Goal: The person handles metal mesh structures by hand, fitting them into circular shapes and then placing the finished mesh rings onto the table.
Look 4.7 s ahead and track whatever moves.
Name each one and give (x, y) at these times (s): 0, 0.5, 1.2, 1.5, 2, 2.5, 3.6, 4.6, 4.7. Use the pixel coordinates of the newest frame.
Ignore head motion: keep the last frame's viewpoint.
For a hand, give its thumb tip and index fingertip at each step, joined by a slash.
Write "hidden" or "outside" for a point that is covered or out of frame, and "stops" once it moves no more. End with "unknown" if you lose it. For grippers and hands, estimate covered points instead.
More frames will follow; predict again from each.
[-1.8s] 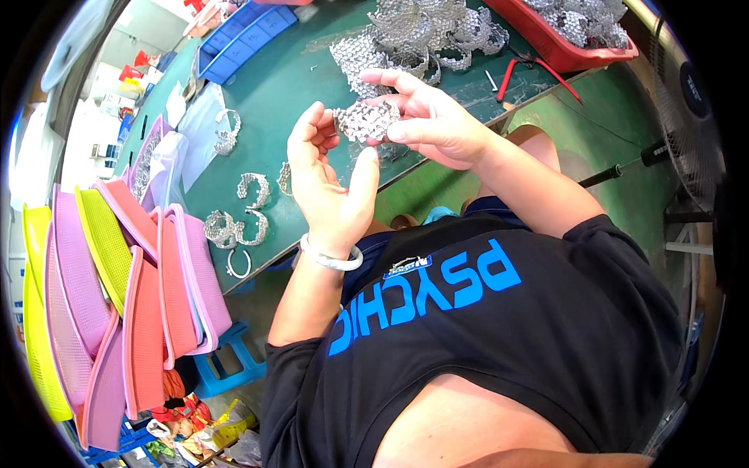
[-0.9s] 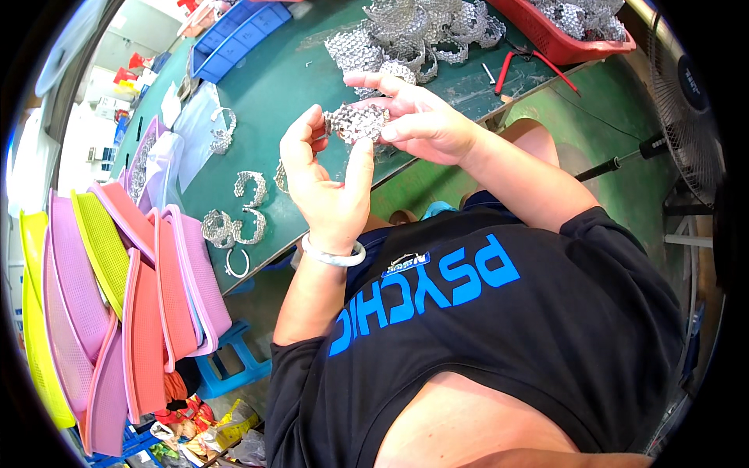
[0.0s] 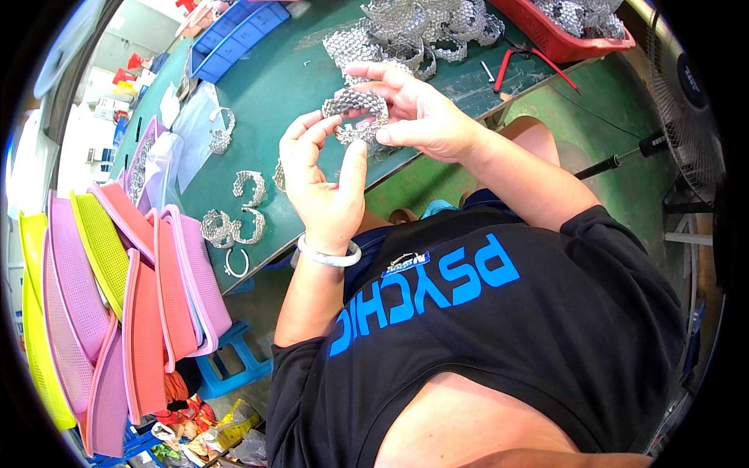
silver metal mesh cuff: (356, 115) (357, 109) (357, 109) (358, 114) (363, 116) (366, 120) (370, 131) stops
left hand: (356, 144)/(337, 119) (351, 147)/(335, 121) (342, 146)/(337, 123) (341, 147)/(339, 123) (346, 148)/(342, 123) (347, 146)/(344, 125) (349, 137)/(359, 132) stops
right hand: (378, 137)/(348, 73) (383, 137)/(355, 60) (379, 135)/(353, 62) (382, 134)/(349, 67) (384, 126)/(351, 73) (383, 113)/(351, 84) (386, 120)/(348, 92) (384, 118)/(350, 99) (384, 120)/(350, 99)

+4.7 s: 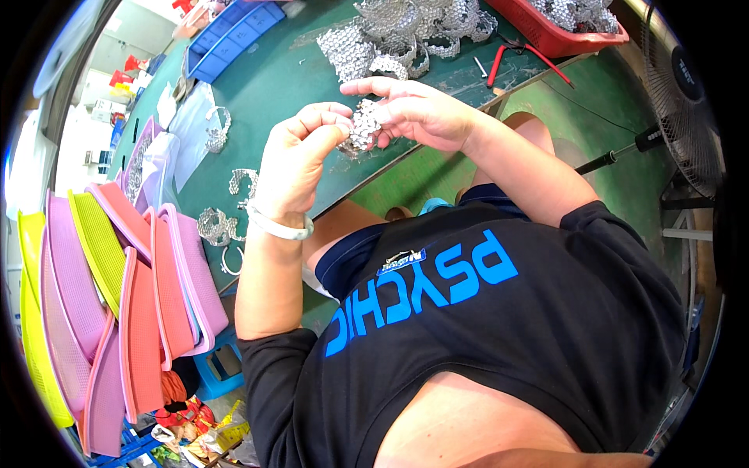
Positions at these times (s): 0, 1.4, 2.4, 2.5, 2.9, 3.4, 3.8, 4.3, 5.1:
silver metal mesh cuff: (363, 125) (368, 92) (363, 89) (366, 89) (367, 84) (403, 76) (392, 77) (386, 74) (386, 74)
left hand: (342, 131)/(351, 124) (350, 115)/(337, 71) (339, 118)/(345, 66) (342, 118)/(343, 64) (347, 120)/(345, 66) (389, 108)/(381, 53) (398, 106)/(392, 62) (227, 134)/(196, 139) (237, 138)/(197, 132)
right hand: (377, 115)/(344, 95) (386, 123)/(391, 48) (398, 118)/(402, 44) (399, 116)/(402, 43) (401, 113)/(405, 40) (429, 100)/(435, 42) (436, 106)/(432, 70) (445, 105)/(441, 71) (445, 106)/(437, 74)

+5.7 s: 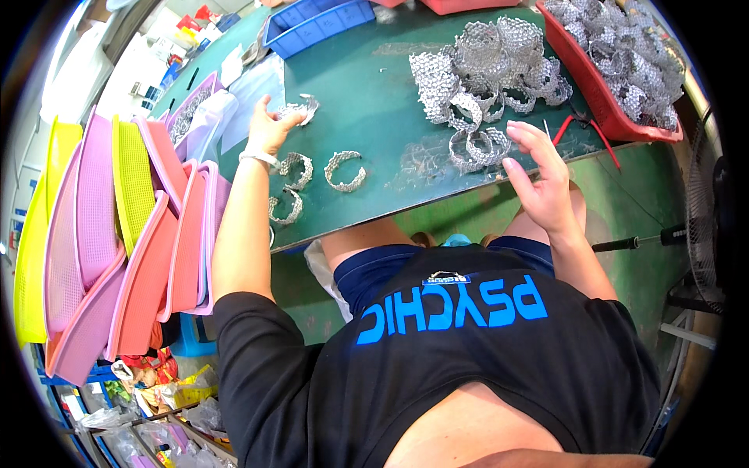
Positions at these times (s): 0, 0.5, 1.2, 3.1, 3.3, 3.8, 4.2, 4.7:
silver metal mesh cuff: (293, 112) (343, 89) (334, 78) (453, 147) (447, 146) (436, 137) (430, 130) (429, 130)
silver metal mesh cuff: (304, 110) (372, 94) (389, 89) stops
left hand: (303, 116)/(266, 99) (341, 76)/(335, 77) (327, 55)/(327, 74) (455, 172)/(434, 157) (448, 172)/(404, 142) (432, 160)/(370, 111) (424, 152)/(389, 118) (424, 150)/(395, 122)
right hand: (510, 162)/(513, 131) (512, 166)/(515, 137) (507, 167)/(507, 137) (473, 159)/(431, 97) (469, 158)/(429, 99) (457, 148)/(432, 101) (449, 139)/(437, 102) (448, 135)/(438, 103)

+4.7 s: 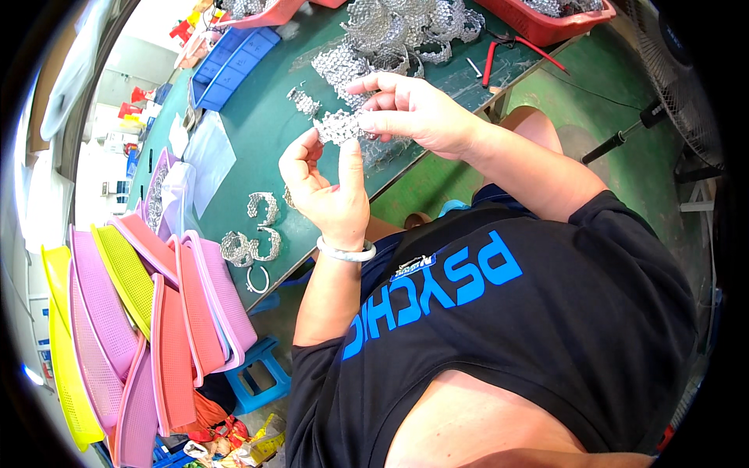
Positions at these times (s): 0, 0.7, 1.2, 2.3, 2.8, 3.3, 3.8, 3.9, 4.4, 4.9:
silver metal mesh cuff: (342, 126) (342, 129) (350, 128) (445, 79) stops
silver metal mesh cuff: (304, 101) (304, 101) (304, 101) (302, 108) (304, 111) (333, 117) (336, 117) (336, 117) (330, 120) (319, 126)
left hand: (351, 145)/(314, 132) (356, 142)/(316, 136) (367, 143)/(325, 139) (307, 109)/(296, 112) (288, 124)/(292, 121) (314, 136)/(324, 129) (340, 156)/(318, 130) (337, 155)/(317, 130) (322, 152)/(300, 132) (332, 142)/(296, 130)
right hand: (364, 121)/(346, 95) (366, 118)/(346, 98) (375, 116)/(352, 93) (464, 88)/(459, 52) (388, 128)/(361, 77) (351, 135)/(326, 86) (349, 139)/(332, 87) (351, 140)/(335, 86) (359, 138)/(341, 84) (367, 139)/(344, 86)

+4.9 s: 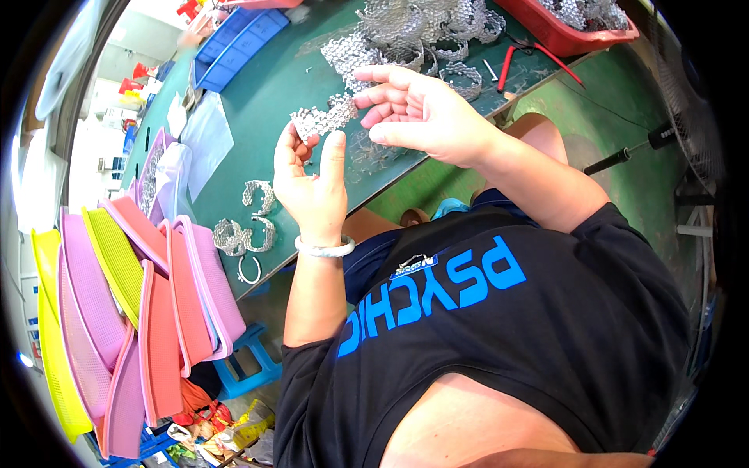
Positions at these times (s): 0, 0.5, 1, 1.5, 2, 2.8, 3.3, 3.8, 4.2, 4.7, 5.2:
silver metal mesh cuff: (324, 117) (320, 121) (318, 121) (322, 122) (324, 126) (330, 130) (356, 132) (350, 122) (352, 104) (356, 97) (350, 105)
left hand: (336, 135)/(299, 119) (330, 132)/(309, 119) (319, 133)/(317, 121) (303, 139)/(324, 121) (288, 152)/(330, 117) (293, 137)/(348, 114) (313, 111)/(372, 132) (297, 119)/(353, 139) (315, 139)/(336, 145) (362, 119)/(316, 106) (367, 123)/(315, 97)
right hand: (375, 135)/(354, 77) (376, 146)/(348, 90) (378, 157)/(345, 117) (385, 170)/(346, 141) (371, 191)/(331, 170) (369, 139)/(334, 109) (350, 120)/(332, 110) (359, 114)/(337, 92) (364, 123)/(354, 55) (368, 130)/(373, 51) (374, 137)/(365, 76)

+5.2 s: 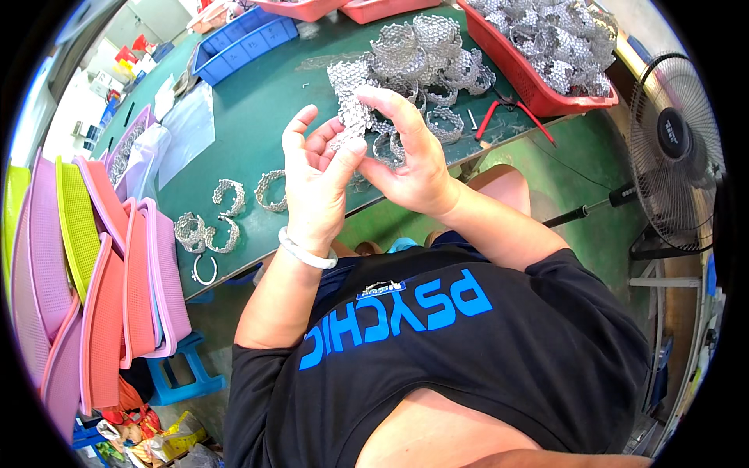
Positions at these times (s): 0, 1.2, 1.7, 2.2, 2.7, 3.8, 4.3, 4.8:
silver metal mesh cuff: (351, 122) (362, 116) (366, 116) (359, 118) (345, 125) (344, 130) (351, 131) (352, 131)
left hand: (360, 143)/(315, 109) (358, 153)/(314, 108) (378, 142)/(323, 107) (354, 137)/(319, 104) (331, 135)/(319, 98) (323, 145)/(329, 113) (328, 150)/(327, 100) (331, 152)/(330, 100)
right hand: (361, 158)/(373, 99) (363, 145)/(386, 71) (369, 146)/(384, 85) (367, 158)/(381, 99) (376, 160)/(382, 112) (378, 154)/(388, 106) (367, 147)/(381, 86) (364, 149)/(381, 87)

